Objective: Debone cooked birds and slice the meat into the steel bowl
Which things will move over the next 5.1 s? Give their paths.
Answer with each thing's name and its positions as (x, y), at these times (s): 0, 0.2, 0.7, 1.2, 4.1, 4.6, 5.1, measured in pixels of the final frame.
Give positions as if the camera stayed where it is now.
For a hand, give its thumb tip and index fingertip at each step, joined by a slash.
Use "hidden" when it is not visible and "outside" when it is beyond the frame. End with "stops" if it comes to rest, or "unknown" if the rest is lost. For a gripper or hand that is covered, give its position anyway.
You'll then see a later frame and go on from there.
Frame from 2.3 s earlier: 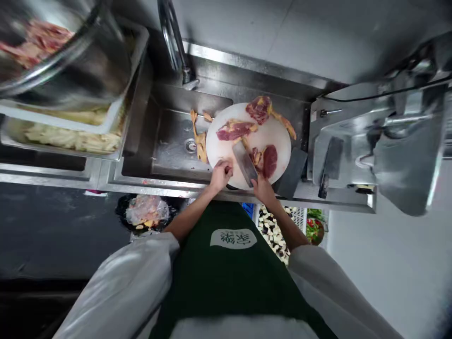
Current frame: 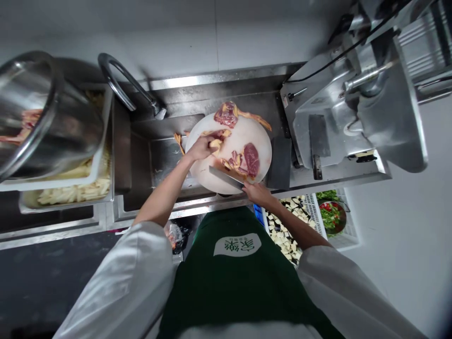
steel cleaver: (226, 176) (239, 166) (237, 166) (208, 162) (93, 128) (239, 154) (301, 186)
small yellow-skinned meat piece: (215, 144) (218, 163) (216, 174) (211, 176) hidden hidden hidden
bunch of chopped meat slices: (236, 163) (236, 163) (236, 163) (236, 163) (77, 145) (11, 114) hidden
left hand: (219, 147)/(217, 142) (222, 165)/(218, 162) (217, 172)/(214, 169) (205, 181)/(207, 180) (110, 139)/(86, 124) (65, 101)/(69, 97) (253, 166)/(248, 160)
right hand: (244, 189)/(246, 187) (252, 181)/(253, 180) (251, 181)/(254, 179) (223, 176)/(226, 172) (145, 177)/(148, 178) (240, 181)/(241, 179) (294, 205)/(290, 207)

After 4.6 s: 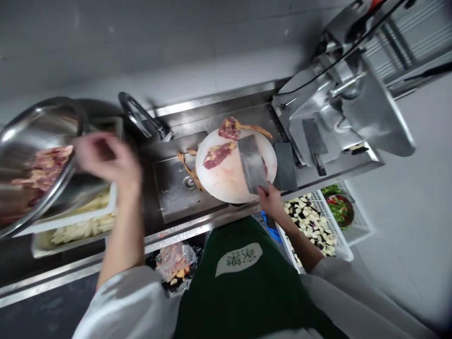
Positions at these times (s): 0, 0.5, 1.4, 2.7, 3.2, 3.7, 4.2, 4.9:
steel cleaver: (252, 163) (312, 184) (246, 175) (220, 174) (225, 180) (247, 178) (239, 179) (231, 186)
dark red oval meat piece: (265, 168) (264, 170) (231, 184) (230, 182) (231, 181) (235, 181) (244, 171) (244, 171)
left hand: (104, 139)/(105, 135) (263, 173)/(257, 168) (226, 186)/(222, 189) (219, 194)/(218, 193) (227, 191)/(226, 189) (235, 182)/(232, 183) (210, 203)/(210, 205) (195, 212)/(195, 213)
right hand: (259, 188)/(258, 186) (310, 203)/(305, 205) (264, 187)/(263, 187) (240, 189)/(240, 185) (244, 193)/(244, 191) (262, 190)/(262, 186) (258, 197)/(259, 196) (249, 202)/(249, 200)

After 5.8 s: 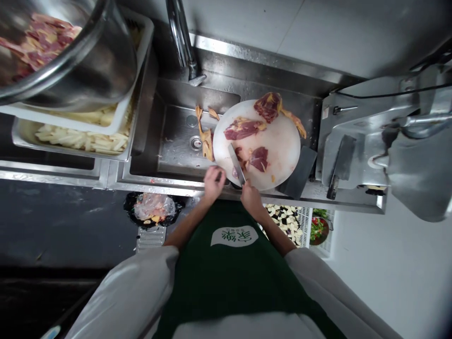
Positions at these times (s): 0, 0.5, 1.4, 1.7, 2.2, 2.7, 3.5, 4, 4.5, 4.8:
steel cleaver: (237, 164) (262, 157) (253, 169) (246, 170) (230, 154) (244, 178) (246, 172) (271, 159) (257, 148) (252, 163)
meat piece with thin bone end: hidden hidden hidden hidden hidden hidden (282, 152) (248, 163) (238, 168) (237, 168)
left hand: (223, 173)/(224, 173) (236, 178)/(237, 178) (228, 161)/(226, 164) (236, 169)/(235, 170) (238, 170)/(238, 170) (265, 148)/(264, 149) (280, 152)/(270, 148) (246, 156)/(238, 152) (227, 172)/(224, 166) (221, 176)/(219, 173)
right hand: (243, 190)/(243, 186) (266, 182)/(267, 179) (264, 192)/(264, 191) (258, 192)/(257, 189) (248, 177)/(246, 174) (255, 189)/(251, 183) (259, 188)/(255, 183) (277, 179)/(276, 178) (267, 178)/(268, 175) (263, 184)/(262, 181)

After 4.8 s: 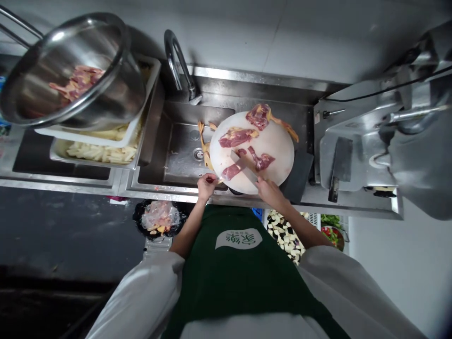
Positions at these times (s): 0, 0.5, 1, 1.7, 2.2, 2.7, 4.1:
steel cleaver: (244, 167) (242, 162) (235, 179) (226, 175) (290, 161) (274, 179) (234, 176)
meat piece with thin bone end: (231, 171) (228, 173) (225, 178) (224, 184) (231, 180) (239, 176) hidden
left hand: (217, 181)/(215, 178) (220, 186)/(216, 183) (218, 185)/(214, 184) (220, 186)/(216, 186) (256, 162)/(254, 161) (250, 140)/(244, 139) unknown
right hand: (256, 185)/(256, 184) (254, 188)/(257, 186) (250, 194)/(252, 194) (241, 193)/(242, 192) (287, 180)/(287, 182) (285, 198)/(284, 200) (248, 193)/(250, 191)

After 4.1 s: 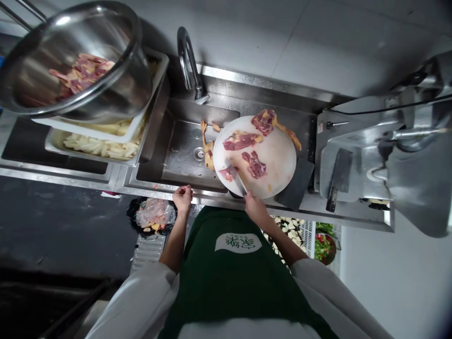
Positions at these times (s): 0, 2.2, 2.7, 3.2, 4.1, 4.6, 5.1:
steel cleaver: (237, 179) (146, 96) (266, 185) (266, 181) (266, 184) (277, 187) (285, 184)
long meat piece with yellow fat: (242, 140) (242, 140) (242, 140) (242, 140) (246, 138) (249, 145) (250, 165)
right hand: (251, 197)/(251, 195) (168, 145)/(173, 145) (257, 201)/(262, 210) (262, 198)/(264, 202) (266, 204)/(266, 201) (279, 207)/(276, 207) (287, 202)/(285, 202)

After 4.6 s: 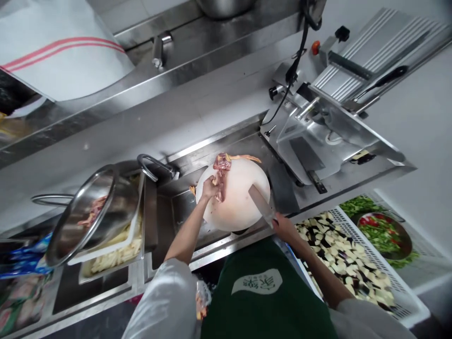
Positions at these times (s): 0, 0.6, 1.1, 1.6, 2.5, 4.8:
steel cleaver: (261, 203) (266, 196) (271, 192) (272, 193) (270, 194) (229, 133)
long meat piece with yellow fat: (221, 185) (235, 197) (226, 193) (225, 194) (226, 193) (225, 198)
left hand: (222, 185)/(219, 183) (235, 204)/(238, 198) (228, 186)/(228, 188) (228, 190)/(224, 186) (219, 200)/(213, 202) (215, 211)/(212, 212)
right hand: (273, 220)/(272, 221) (278, 211)/(278, 211) (281, 209)/(282, 209) (280, 210)/(281, 210) (282, 213)/(281, 212) (232, 190)/(236, 187)

